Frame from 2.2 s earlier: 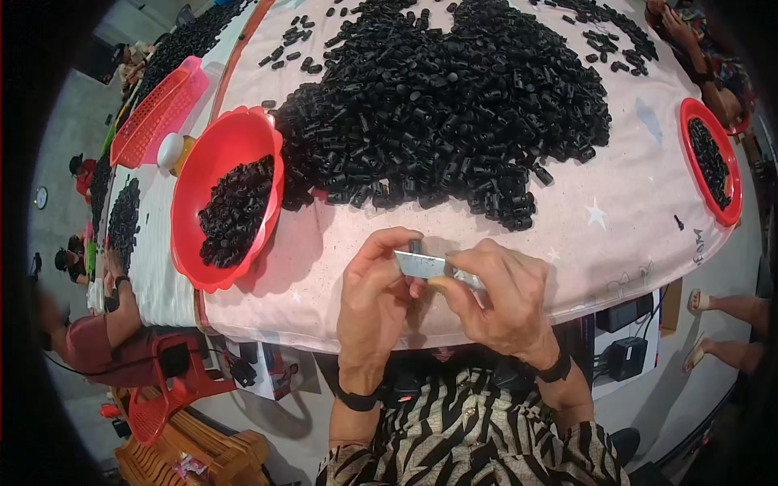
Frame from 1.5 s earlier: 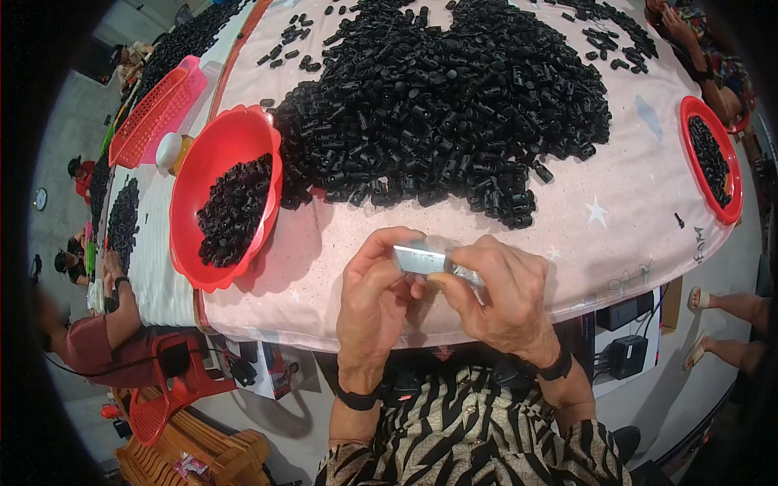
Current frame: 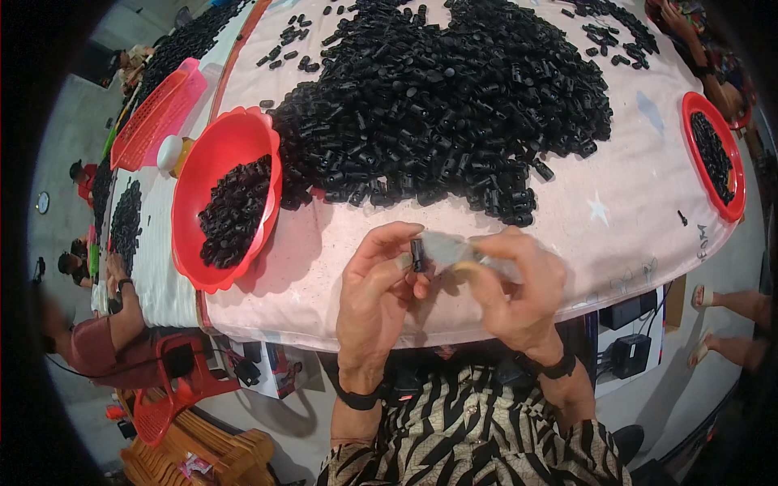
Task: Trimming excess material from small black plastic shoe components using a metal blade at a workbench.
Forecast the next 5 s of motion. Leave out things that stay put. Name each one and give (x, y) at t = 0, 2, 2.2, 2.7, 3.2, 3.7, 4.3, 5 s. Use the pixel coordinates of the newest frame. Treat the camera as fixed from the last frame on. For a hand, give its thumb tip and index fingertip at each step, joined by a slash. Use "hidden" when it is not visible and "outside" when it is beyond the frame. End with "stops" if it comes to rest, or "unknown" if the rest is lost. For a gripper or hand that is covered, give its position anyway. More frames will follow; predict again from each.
metal trimming blade: (459, 252) (447, 274) (445, 278) (441, 274) (442, 267) (438, 260) (434, 266) (433, 269)
left hand: (401, 260)/(410, 227) (400, 250)/(404, 224) (390, 248)/(405, 227) (391, 256)/(407, 225) stops
right hand: (452, 273)/(474, 254) (452, 279)/(468, 259) (445, 289)/(461, 265) (442, 285)/(460, 264) (442, 279)/(461, 259) (435, 274)/(456, 255) (432, 278)/(457, 260) (432, 281)/(455, 262)

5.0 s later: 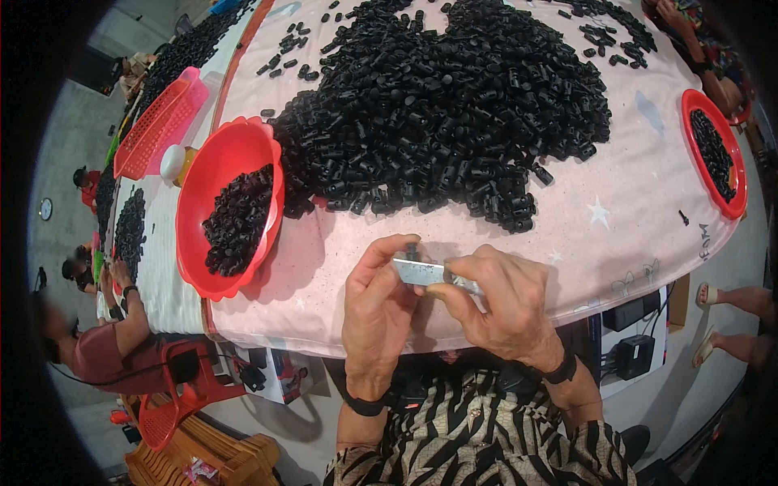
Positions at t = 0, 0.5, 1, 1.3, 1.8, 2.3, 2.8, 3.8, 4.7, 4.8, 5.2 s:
metal trimming blade: (435, 275) (461, 258) (465, 249) (448, 269) (442, 271) (436, 263) (478, 253) (523, 236) (551, 207) stops
small black plastic shoe component: (412, 254) (417, 261) (419, 258) (411, 248) (410, 250) (420, 271) (417, 261) hidden hidden hidden hidden
small black plastic shoe component: hidden hidden hidden hidden hidden hidden hidden hidden hidden (498, 211) (446, 244)
left hand: (395, 264)/(410, 239) (401, 263)/(412, 234) (414, 268)/(418, 240) (398, 264)/(407, 229) (396, 260)/(403, 226) (403, 263)/(416, 238) (405, 267)/(415, 240) (392, 273)/(383, 230) (495, 214)/(489, 185) (492, 222)/(498, 198) (449, 261)/(438, 228)
right hand: (434, 287)/(456, 267) (462, 272)/(483, 253) (467, 261)/(486, 243) (456, 274)/(471, 259) (449, 279)/(463, 266) (439, 278)/(458, 261) (477, 270)/(495, 246) (524, 254)/(535, 241) (553, 218)/(563, 212) stops

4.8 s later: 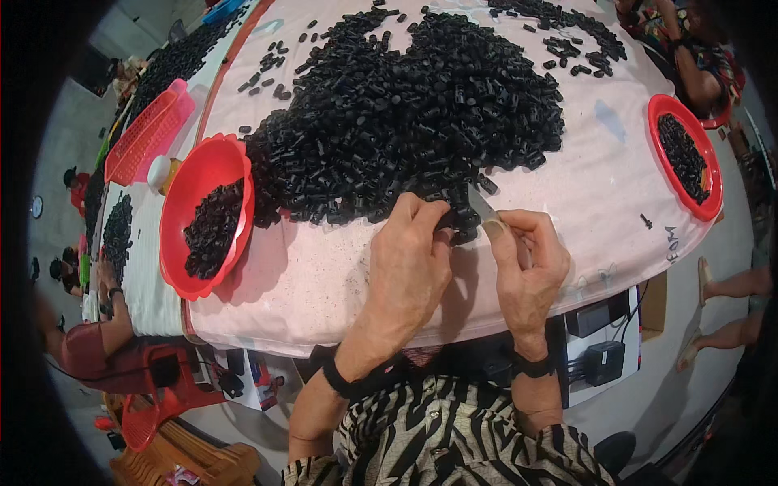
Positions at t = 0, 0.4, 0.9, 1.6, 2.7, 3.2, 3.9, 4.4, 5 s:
metal trimming blade: (489, 214) (496, 214) (495, 215) (493, 216) (393, 257) (393, 274) (383, 272) stops
small black plastic shoe component: (444, 220) (392, 250) (371, 261) (371, 254) (370, 265) (365, 255) stops
left hand: (438, 230)/(443, 207) (394, 266)/(385, 236) (374, 276)/(363, 256) (368, 268)/(363, 247) (351, 265)/(366, 249) (347, 262)/(361, 239) (350, 267)/(364, 243) (349, 262)/(365, 243) (352, 268)/(365, 245)
right hand: (490, 224)/(505, 219) (496, 227)/(509, 220) (497, 228)/(509, 222) (496, 229)/(508, 223) (400, 265)/(410, 255) (399, 278)/(410, 264) (386, 282)/(403, 265) unknown

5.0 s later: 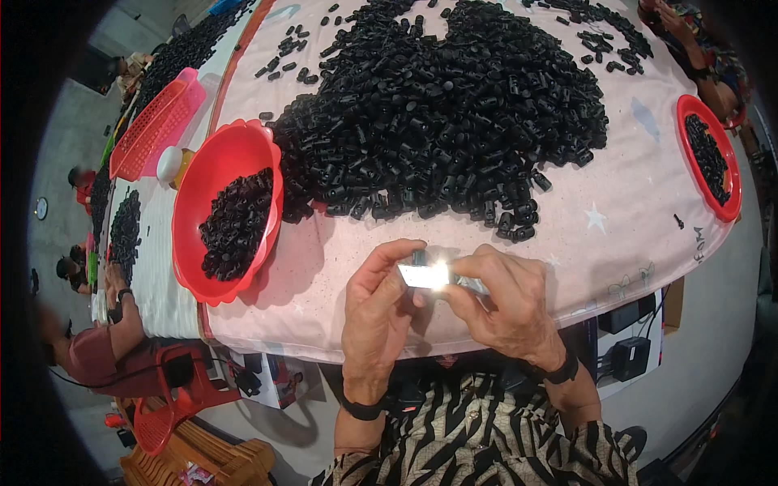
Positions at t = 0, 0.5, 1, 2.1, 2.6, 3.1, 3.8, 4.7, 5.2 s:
metal trimming blade: (440, 277) (438, 275) (470, 249) (446, 279) (446, 277) (445, 275) (461, 255) stops
left hand: (403, 269)/(414, 243) (403, 267)/(419, 248) (403, 269)/(418, 243) (411, 276)/(415, 230) (407, 273)/(418, 236) (408, 272)/(419, 240) (408, 269)/(417, 239) (416, 279)/(419, 247) (393, 263)/(409, 239)
right hand: (440, 289)/(460, 272) (440, 288)/(458, 272) (474, 260)/(490, 246) (446, 288)/(465, 272) (447, 286)/(464, 271) (447, 285)/(465, 269) (461, 269)/(479, 253) (472, 264)/(487, 250) (467, 266)/(486, 249)

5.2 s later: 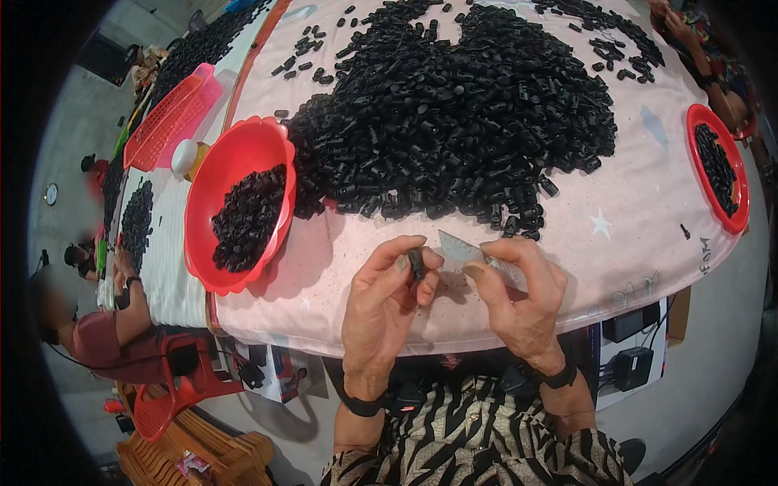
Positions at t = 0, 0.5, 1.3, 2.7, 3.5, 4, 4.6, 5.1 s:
metal trimming blade: (470, 253) (473, 253) (581, 221) (519, 235) (489, 232) (471, 240) stops
small black plastic shoe component: hidden hidden hidden (430, 251) (419, 254) (423, 255) (411, 256) (408, 255)
left hand: (399, 261)/(416, 238) (419, 272)/(429, 255) (397, 257)/(396, 237) (425, 266)/(426, 230) (414, 256)/(427, 235) (397, 239)/(426, 231) (394, 242)/(417, 232) (390, 240)/(412, 229)
right hand: (472, 267)/(490, 251) (478, 267)/(490, 254) (567, 234)/(584, 217) (527, 249)/(535, 223) (493, 251)/(502, 224) (480, 255)/(485, 227) (480, 258)/(486, 234) (476, 259)/(484, 237)

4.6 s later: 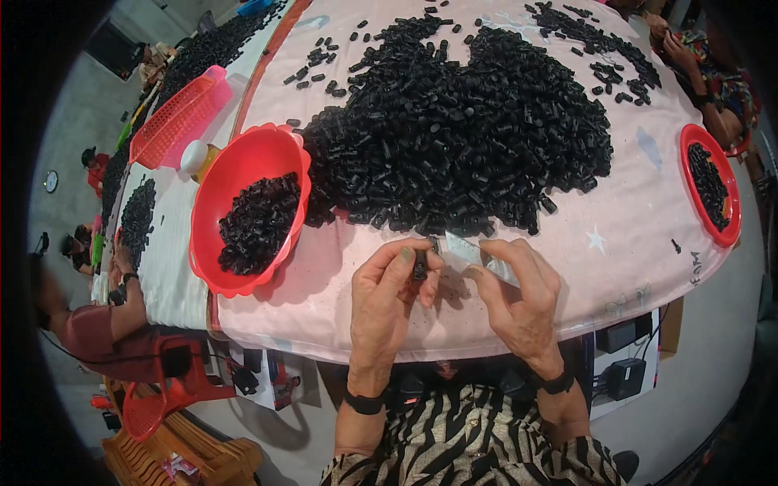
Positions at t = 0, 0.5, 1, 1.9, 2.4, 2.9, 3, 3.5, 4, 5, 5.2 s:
metal trimming blade: (475, 254) (475, 254) (474, 259) (465, 273) (454, 280) (453, 281) (451, 281) (456, 284) (454, 282) (476, 271) (485, 263)
small black plastic shoe component: (419, 265) (416, 264) (416, 259) (417, 268) (430, 261) (436, 264) (435, 264) (446, 267) (438, 265) (444, 274) (443, 278)
left hand: (404, 251)/(425, 243) (401, 250)/(421, 240) (401, 257)/(414, 235) (404, 263)/(418, 248) (415, 263)/(429, 242) (419, 268)/(432, 247) (419, 270)/(431, 247) (430, 277)/(440, 254) (424, 275)/(432, 249) (433, 268)/(442, 245) (433, 274)/(442, 257)
right hand: (483, 269)/(490, 246) (480, 270)/(488, 249) (479, 274)/(490, 250) (469, 287)/(481, 264) (458, 293)/(471, 272) (458, 294)/(472, 274) (456, 294)/(472, 276) (457, 293)/(475, 277) (456, 295)/(472, 278) (476, 283)/(492, 265) (486, 276)/(502, 257)

